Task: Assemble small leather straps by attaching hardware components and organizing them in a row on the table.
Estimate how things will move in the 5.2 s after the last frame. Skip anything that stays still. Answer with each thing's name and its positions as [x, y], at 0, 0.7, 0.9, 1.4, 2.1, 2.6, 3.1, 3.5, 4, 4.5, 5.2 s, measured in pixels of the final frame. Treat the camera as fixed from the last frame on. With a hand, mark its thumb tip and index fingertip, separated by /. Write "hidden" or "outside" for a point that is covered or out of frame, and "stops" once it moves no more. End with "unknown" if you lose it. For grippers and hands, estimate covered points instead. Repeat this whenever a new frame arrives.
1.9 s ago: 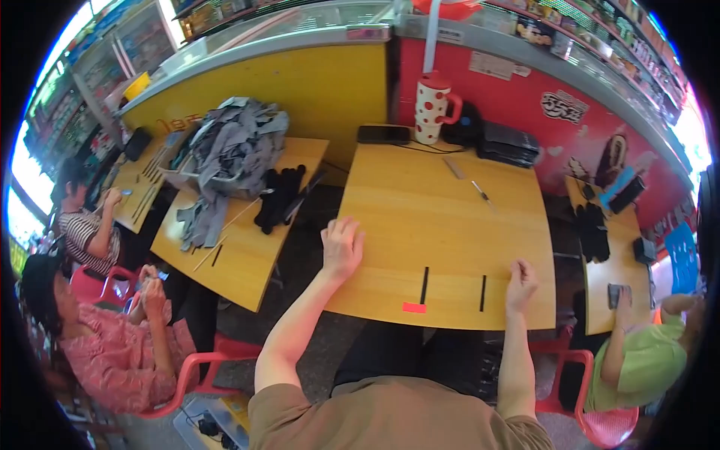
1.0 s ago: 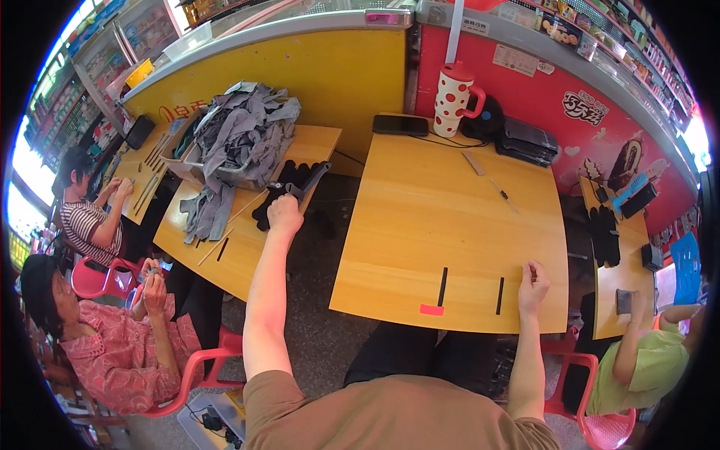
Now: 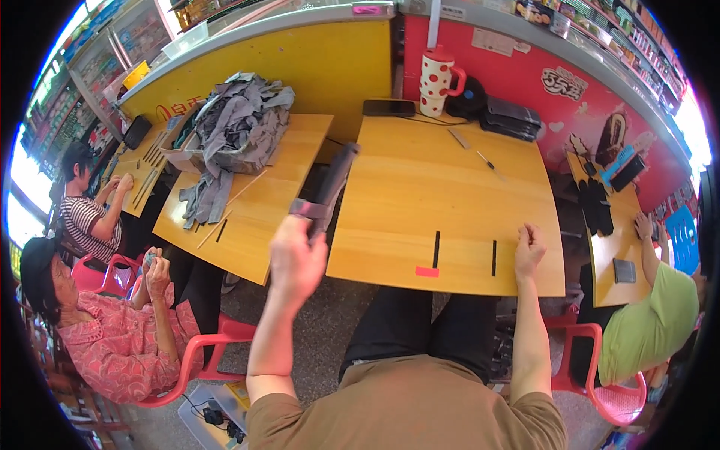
tied bundle of black straps: [319, 200] [371, 257] [359, 261] [348, 266] [338, 271] [281, 257] [276, 267] [287, 182] [288, 167] stops
small stack of dark straps: hidden [396, 251] [388, 254] [380, 266] [371, 281] [389, 369] [461, 190] [461, 197] [459, 200] [457, 197] [444, 203]
left hand: [320, 235]/[313, 224] [380, 263]/[371, 239] [378, 262]/[352, 226] [355, 261]/[307, 227] [355, 264]/[320, 221] [270, 229]/[254, 223] [271, 239]/[257, 233] [304, 182]/[281, 151] [309, 162]/[290, 146] [418, 191]/[417, 172] [424, 217]/[422, 211]
right hand: [523, 231]/[524, 228] [400, 237]/[428, 214] [388, 235]/[414, 210] [381, 265]/[374, 236] [360, 296]/[359, 282] [365, 382]/[386, 360] [486, 177]/[483, 168] [485, 190]/[484, 187] [482, 193]/[482, 191] [475, 194]/[480, 187] [475, 189]/[470, 184]

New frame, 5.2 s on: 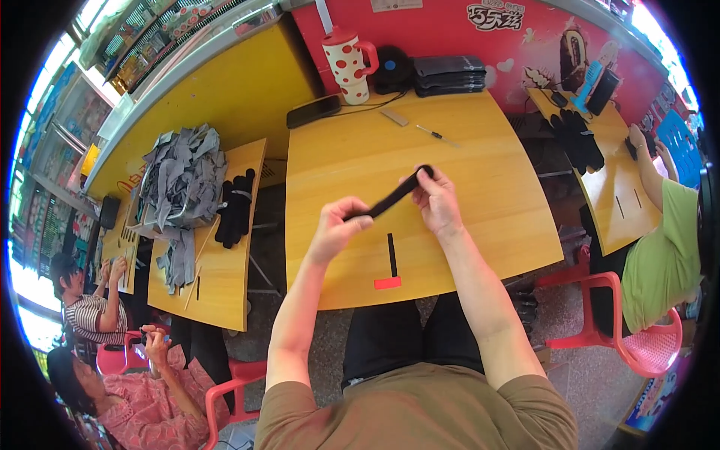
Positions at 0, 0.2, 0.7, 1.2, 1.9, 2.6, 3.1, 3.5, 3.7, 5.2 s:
small stack of dark straps: [393, 198] [403, 209] [409, 291] [428, 285] [451, 331] [448, 321] [457, 324] [450, 318] [452, 318] [391, 189]
left hand: [373, 221]/[370, 215] [391, 236]/[386, 229] [390, 354]/[384, 345] [409, 309]/[435, 306] [430, 342]/[438, 350] [410, 326]/[409, 322] [449, 338]/[444, 337] [426, 332]/[424, 318] [423, 335]/[425, 324] [372, 201]/[365, 186]
right hand: [425, 169]/[419, 166] [424, 170]/[416, 166] [434, 217]/[422, 217] [416, 355]/[409, 346] [513, 262]/[494, 294] [526, 273]/[501, 301] [527, 271]/[502, 301] [522, 271]/[498, 297] [528, 263]/[508, 287] [447, 143]/[450, 130]

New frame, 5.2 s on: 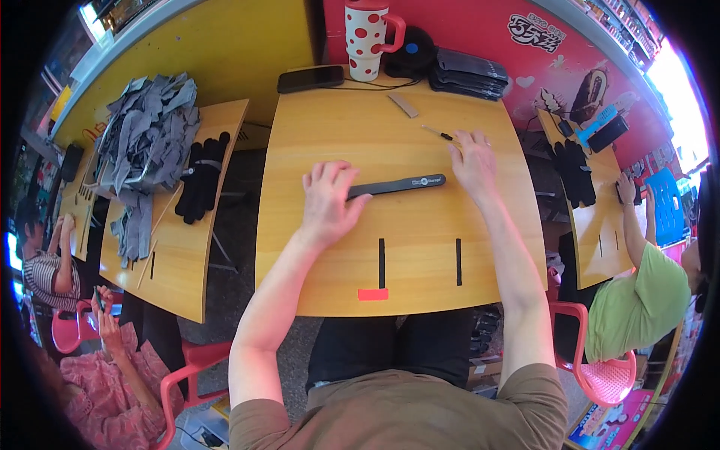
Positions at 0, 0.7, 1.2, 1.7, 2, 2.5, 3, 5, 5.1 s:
small stack of dark straps: [386, 187] [357, 283] [368, 340] [380, 345] [373, 340] [367, 341] [363, 345] [366, 333] [367, 345]
thin black-handled metal tool: [446, 136] [465, 251] [423, 326] [428, 324] [429, 342] [402, 324] [394, 324] [396, 334] [399, 337]
left hand: [362, 196]/[357, 178] [387, 282]/[376, 261] [384, 319]/[391, 303] [404, 335]/[399, 324] [402, 335]/[398, 320] [369, 304]/[391, 301] [366, 309]/[386, 309] [379, 327]/[382, 318] [378, 327]/[391, 320]
right hand: [451, 145]/[458, 133] [462, 240]/[458, 243] [422, 310]/[413, 312] [442, 303]/[435, 300] [427, 330]/[438, 316] [404, 325]/[405, 320] [396, 326]/[392, 320] [393, 327]/[400, 332] [395, 329]/[403, 334]

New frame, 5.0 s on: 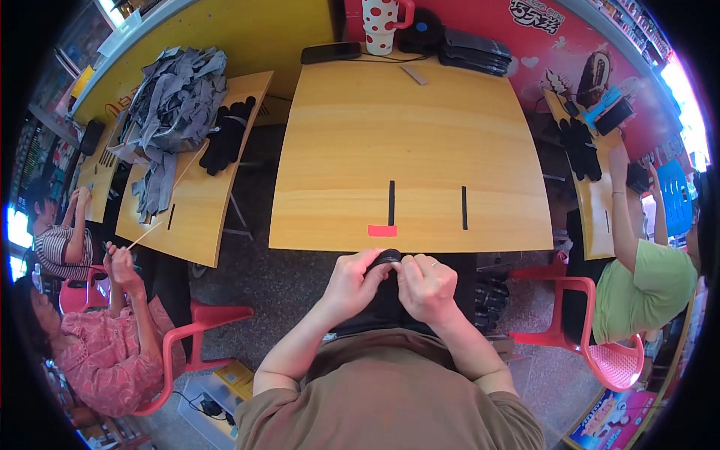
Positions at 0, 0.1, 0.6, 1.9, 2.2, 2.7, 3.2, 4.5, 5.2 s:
small stack of dark straps: [374, 270] [373, 281] [373, 274] [364, 287] [363, 287] [363, 287] [359, 287] [361, 283] [352, 286]
thin black-handled metal tool: [403, 267] [406, 267] [400, 268] [401, 259] [402, 256] [402, 258] [398, 263] [388, 259] [388, 256]
left hand: [386, 264]/[390, 256] [386, 261]/[398, 257] [393, 268]/[397, 261] [371, 258]/[386, 260] [371, 257]/[386, 258] [370, 259]/[385, 258] [376, 269]/[385, 265] [376, 239]/[386, 249] [354, 240]/[373, 249]
right hand: [400, 264]/[407, 269] [402, 264]/[409, 270] [399, 266]/[406, 271] [389, 262]/[399, 265] [394, 257]/[401, 260] [389, 258]/[400, 265] [388, 269]/[412, 270] [384, 262]/[401, 263] [374, 274]/[398, 263]

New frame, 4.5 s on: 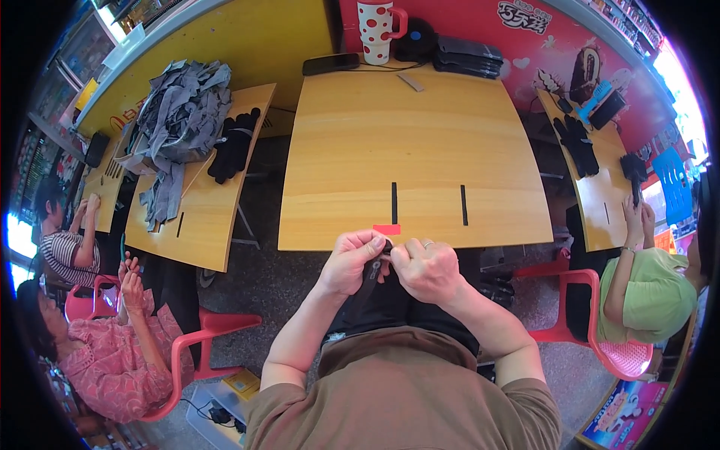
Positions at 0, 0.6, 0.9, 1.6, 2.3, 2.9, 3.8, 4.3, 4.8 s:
small stack of dark straps: [368, 281] [359, 282] [359, 284] [364, 282] [363, 272] [360, 270] [271, 215] [223, 274] [260, 284]
thin black-handled metal tool: [393, 258] [392, 252] [391, 253] [384, 257] [397, 242] [386, 253] [392, 186] [395, 143] [392, 153]
gray strap with white logo: hidden hidden hidden hidden hidden hidden [305, 283] [300, 159] [345, 129]
left hand: [380, 238]/[390, 247] [359, 237]/[377, 246] [363, 242]/[378, 249] [373, 240]/[383, 246] [363, 219]/[377, 231] [373, 238]/[381, 240] [254, 183]/[265, 184] [194, 233]/[208, 231] [242, 244]/[259, 245]
right hand: [389, 261]/[405, 260] [379, 270]/[402, 259] [381, 266]/[398, 258] [386, 257]/[397, 252] [380, 265]/[404, 252] [380, 264]/[393, 255] [343, 317]/[355, 316] [382, 150]/[382, 164] [382, 153]/[387, 158]

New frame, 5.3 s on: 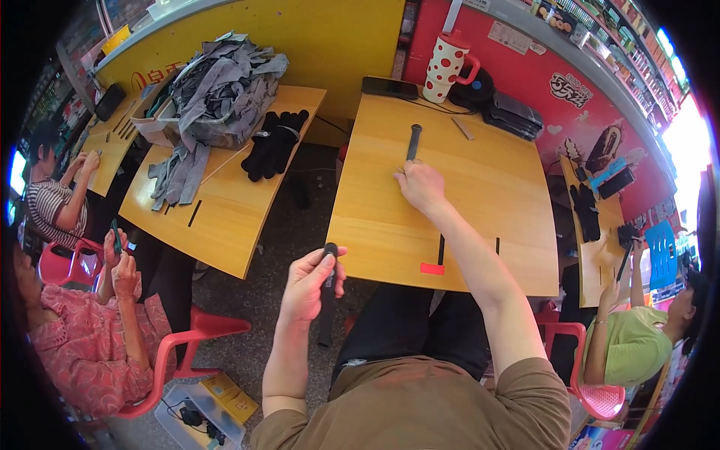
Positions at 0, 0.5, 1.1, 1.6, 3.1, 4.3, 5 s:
small stack of dark straps: [327, 295] [373, 307] [394, 312] [397, 305] [394, 308] [259, 232] [323, 268]
thin black-handled metal tool: [407, 174] [427, 276] [421, 286] [420, 289] [421, 279] [455, 301] [494, 166]
gray strap with white logo: hidden hidden hidden hidden hidden [391, 288] [477, 130]
left hand: [329, 257]/[342, 250] [381, 260]/[396, 258] [401, 270]/[415, 277] [409, 283]/[414, 288] [411, 269]/[418, 277] [212, 202]/[231, 201] [299, 210]/[326, 223]
right hand: [398, 175]/[406, 174] [425, 276]/[416, 265] [425, 289]/[423, 290] [425, 295]/[424, 290] [417, 285]/[425, 286] [443, 304]/[455, 304] [486, 162]/[485, 163]

